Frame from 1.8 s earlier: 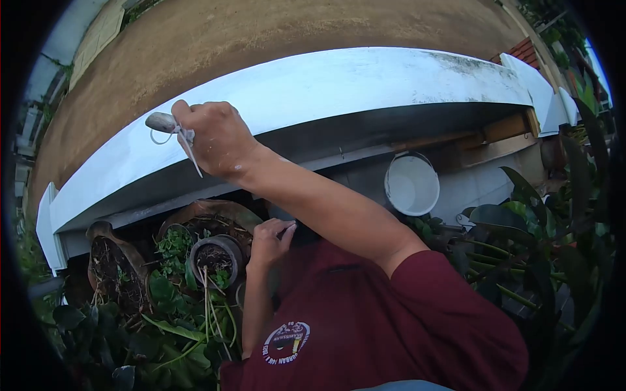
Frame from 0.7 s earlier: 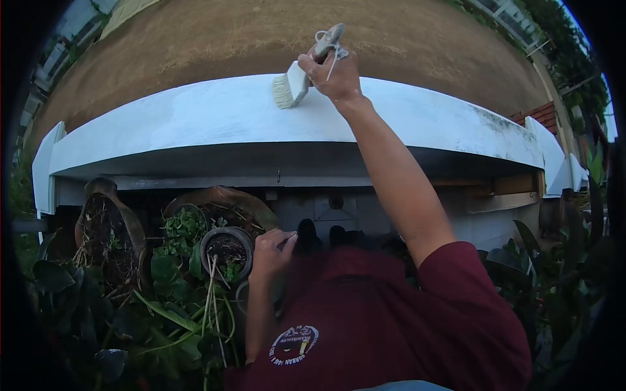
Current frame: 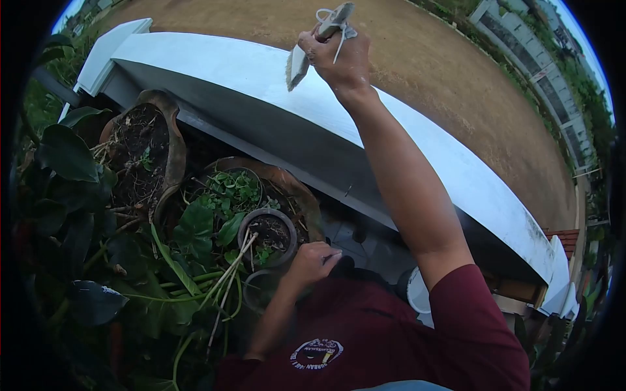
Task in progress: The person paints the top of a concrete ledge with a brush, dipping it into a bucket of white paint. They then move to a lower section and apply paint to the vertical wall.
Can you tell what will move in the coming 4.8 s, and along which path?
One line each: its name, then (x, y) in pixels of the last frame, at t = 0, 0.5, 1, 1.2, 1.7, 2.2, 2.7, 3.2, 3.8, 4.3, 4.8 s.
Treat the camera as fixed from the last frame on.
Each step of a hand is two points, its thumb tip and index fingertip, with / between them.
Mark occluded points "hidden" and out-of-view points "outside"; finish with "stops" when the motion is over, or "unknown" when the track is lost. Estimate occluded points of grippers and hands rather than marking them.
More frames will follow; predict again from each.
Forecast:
white paintbrush with zip tie: (313, 44) (482, 128) (394, 74) (483, 124) (244, 65) (427, 98) (263, 62) (265, 34) (201, 45) (283, 34) (390, 76)
left hand: (338, 255)/(338, 252) (313, 261)/(312, 257) (313, 259)/(313, 255) (308, 265)/(308, 261) (303, 262)/(304, 257) (300, 261)/(300, 258) (285, 261)/(285, 258) (281, 254)/(282, 249) (284, 250)/(284, 246) (276, 257)/(276, 255) (275, 255)/(274, 252)
right hand: (309, 40)/(319, 43) (480, 117)/(487, 121) (391, 61)/(399, 59) (474, 108)/(480, 106) (239, 61)/(250, 58) (421, 88)/(432, 90) (251, 58)/(266, 57) (259, 28)/(268, 30) (190, 44)/(199, 45) (268, 24)/(282, 32) (381, 65)/(388, 67)

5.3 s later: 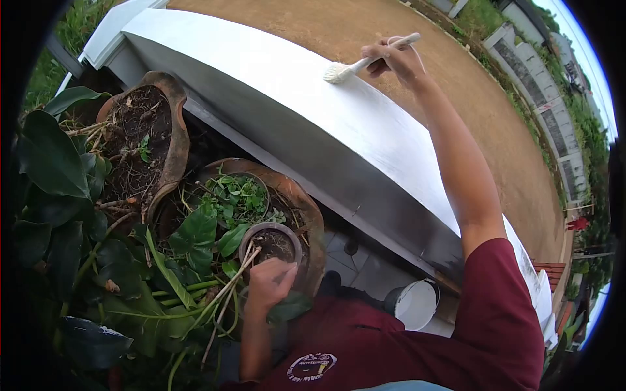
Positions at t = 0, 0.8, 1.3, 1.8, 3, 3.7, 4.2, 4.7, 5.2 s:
white paintbrush with zip tie: (367, 61) (258, 62) (456, 105) (500, 197) (519, 300) (438, 323) (410, 316) (392, 308) (423, 321)
left hand: (293, 270)/(294, 266) (292, 274)/(292, 271) (298, 279)/(298, 276) (306, 280)/(306, 276) (351, 316)/(359, 310) (350, 343)/(350, 341) (326, 345)/(326, 340) (308, 328)/(307, 307) (312, 324)/(310, 312)
right hand: (364, 47)/(367, 55) (249, 57)/(258, 62) (455, 87)/(455, 98) (504, 185)/(509, 191) (531, 305)/(527, 300) (441, 316)/(437, 316) (421, 321)/(412, 316) (390, 307)/(395, 305) (423, 319)/(424, 319)

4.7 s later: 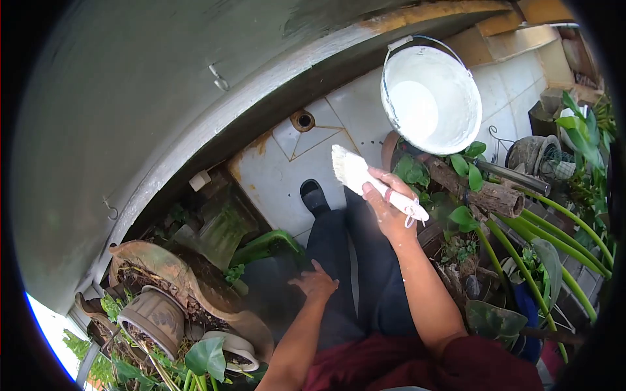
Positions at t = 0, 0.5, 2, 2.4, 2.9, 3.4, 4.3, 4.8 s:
white paintbrush with zip tie: (374, 184) (470, 118) (447, 103) (454, 113) (470, 91) (359, 51) (453, 40) (372, 84)
left hand: (338, 283)/(313, 262) (339, 272)/(323, 260) (334, 269)/(319, 260) (338, 268)/(321, 260) (336, 266)/(323, 257) (256, 129)/(229, 103) (303, 230)/(303, 217) (328, 254)/(326, 239)
right hand: (365, 188)/(372, 170) (465, 115)/(468, 112) (449, 100)/(450, 97) (451, 115)/(454, 112) (464, 101)/(473, 95) (354, 70)/(369, 64) (444, 40)/(453, 40) (376, 86)/(382, 84)

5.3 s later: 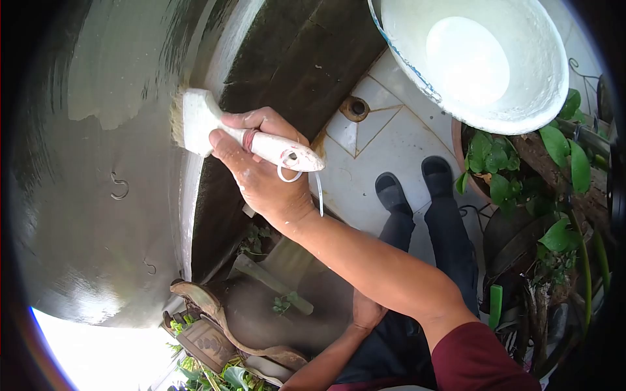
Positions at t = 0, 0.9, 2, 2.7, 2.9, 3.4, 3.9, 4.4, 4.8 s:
white paintbrush with zip tie: (238, 136) outside outside outside hidden hidden hidden hidden (186, 211)
left hand: (387, 293)/(386, 281) (381, 288)/(383, 268) stops
right hand: (215, 139)/(227, 126) outside outside outside unknown

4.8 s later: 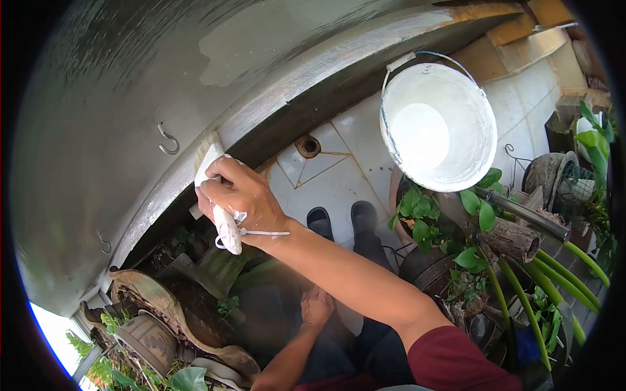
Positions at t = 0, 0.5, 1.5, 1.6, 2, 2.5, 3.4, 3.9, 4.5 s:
white paintbrush with zip tie: (217, 191) (417, 65) (243, 150) (366, 63) (317, 84) (472, 41) (354, 114) (275, 157) (397, 97)
right hand: (203, 199)/(205, 192) (399, 53)/(405, 46) (246, 177)/(225, 178) (353, 73)/(349, 59) (302, 97)/(291, 82) (464, 35)/(469, 30) (324, 115)/(337, 98) (255, 157)/(258, 150) (378, 79)/(384, 76)

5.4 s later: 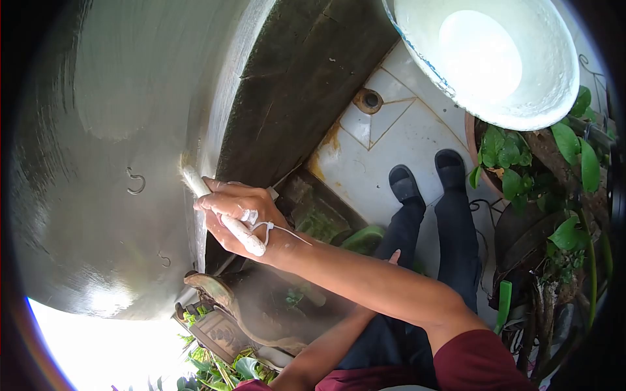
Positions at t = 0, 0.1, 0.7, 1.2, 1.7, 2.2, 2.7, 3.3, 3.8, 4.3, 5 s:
white paintbrush with zip tie: (217, 207) (226, 175) (231, 198) (281, 86) (263, 131) (226, 188) (226, 188) (227, 217) (247, 200) (208, 245) (224, 261)
left hand: (400, 272)/(397, 250) (399, 277)/(395, 256) (390, 274)/(397, 251) stops
right hand: (208, 199)/(201, 192) (209, 173)/(203, 167) (213, 199)/(213, 180) (251, 81)/(255, 69) (235, 126)/(241, 115) (213, 192)/(216, 184) (210, 193)/(212, 185) (212, 217)/(215, 209) (232, 206)/(241, 204) (204, 248)/(202, 242) (221, 264)/(221, 258)

